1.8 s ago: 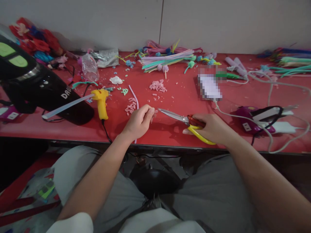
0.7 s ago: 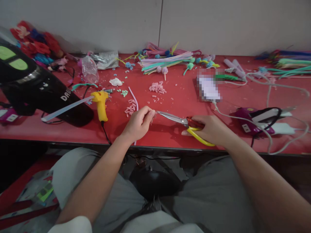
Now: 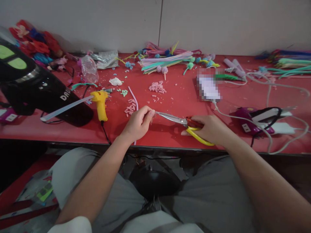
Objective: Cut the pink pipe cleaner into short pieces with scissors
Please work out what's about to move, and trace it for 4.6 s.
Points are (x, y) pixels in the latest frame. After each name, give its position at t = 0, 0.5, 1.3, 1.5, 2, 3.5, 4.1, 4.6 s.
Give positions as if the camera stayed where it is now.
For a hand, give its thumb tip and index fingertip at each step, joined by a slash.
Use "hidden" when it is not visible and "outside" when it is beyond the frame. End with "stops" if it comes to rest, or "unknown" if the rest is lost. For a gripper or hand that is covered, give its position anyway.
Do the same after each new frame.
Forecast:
scissors with yellow and red handles: (185, 122) (185, 123) (186, 123) (186, 122) (186, 123) (183, 121) (186, 117) (180, 106)
short pink pipe cleaner piece: (156, 113) (156, 113) (156, 113) (157, 113) (156, 113) (150, 89) hidden hidden
left hand: (154, 112)/(152, 119) (153, 112)/(152, 119) (154, 112)/(153, 119) (154, 112)/(153, 118) (154, 112)/(152, 119) (148, 93)/(150, 92) (151, 92)/(151, 93) (160, 117)/(161, 119)
right hand: (180, 132)/(198, 129) (180, 132)/(199, 129) (180, 132)/(198, 129) (180, 132)/(199, 129) (180, 133)/(199, 129) (181, 128)/(195, 129) (182, 127)/(197, 128) (167, 121)/(177, 120)

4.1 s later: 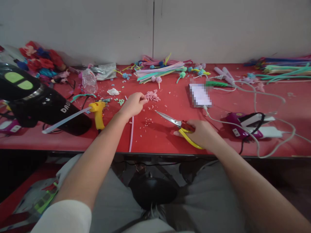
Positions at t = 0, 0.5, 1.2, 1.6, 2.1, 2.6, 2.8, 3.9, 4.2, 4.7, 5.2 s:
scissors with yellow and red handles: (179, 124) (170, 115) (171, 116) (169, 118) (174, 117) (172, 119) (179, 119) (176, 128) stops
short pink pipe cleaner piece: hidden (156, 127) (160, 131) (160, 130) (161, 130) (161, 130) (154, 123) (147, 119) stops
left hand: (146, 101)/(146, 102) (153, 126)/(154, 127) (159, 132)/(159, 132) (159, 131)/(158, 133) (159, 131)/(158, 131) (159, 130)/(159, 132) (152, 124)/(151, 126) (145, 118)/(144, 122) stops
right hand: (175, 133)/(190, 134) (158, 130)/(169, 128) (160, 129)/(172, 129) (159, 131)/(170, 131) (162, 130)/(172, 130) (160, 131)/(171, 131) (169, 129)/(186, 129) (172, 137)/(189, 135) stops

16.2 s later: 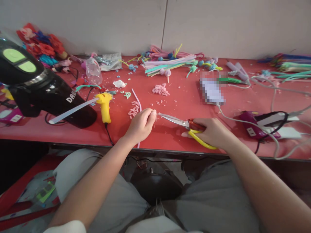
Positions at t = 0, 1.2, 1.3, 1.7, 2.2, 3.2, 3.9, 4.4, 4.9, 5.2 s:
scissors with yellow and red handles: (187, 125) (188, 124) (188, 126) (187, 126) (187, 125) (188, 120) (189, 119) (195, 109) (181, 107) (182, 105)
short pink pipe cleaner piece: (158, 114) (158, 114) (158, 115) (158, 115) (158, 115) (164, 86) hidden hidden hidden hidden
short pink pipe cleaner piece: hidden hidden hidden hidden hidden hidden hidden (164, 107) (168, 118) (169, 118)
left hand: (156, 112)/(151, 122) (155, 111)/(151, 122) (155, 111)/(150, 122) (155, 111)/(150, 122) (155, 112)/(150, 123) (162, 92)/(163, 91) (165, 92)/(163, 92) (161, 104)/(159, 106) (162, 117)/(162, 119) (166, 118)/(165, 118)
right hand: (182, 134)/(202, 132) (183, 135)/(203, 132) (183, 135)/(203, 131) (181, 135)/(202, 132) (182, 134)/(202, 131) (185, 127)/(198, 129) (185, 126)/(200, 129) (182, 118)/(192, 122) (169, 119)/(181, 119) (170, 118)/(181, 119)

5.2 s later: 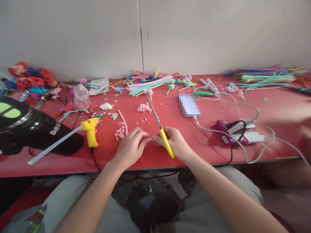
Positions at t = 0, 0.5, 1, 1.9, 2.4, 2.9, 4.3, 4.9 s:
scissors with yellow and red handles: (160, 127) (160, 128) (159, 130) (162, 132) (171, 138) (171, 143) stops
short pink pipe cleaner piece: (152, 138) (151, 140) (151, 137) (148, 137) (139, 132) (138, 135) (143, 133) (143, 133)
left hand: (149, 139)/(148, 139) (149, 140)/(150, 143) (148, 140)/(149, 142) (143, 136)/(145, 141) (136, 131)/(137, 135) (133, 133)/(134, 136) (140, 133)/(142, 136) (140, 133)/(141, 137)
right hand: (150, 140)/(162, 138) (150, 140)/(160, 139) (149, 137)/(160, 138) (154, 140)/(167, 140) (170, 144)/(183, 143) (169, 148)/(182, 144) (168, 150)/(185, 147) (168, 150)/(185, 147)

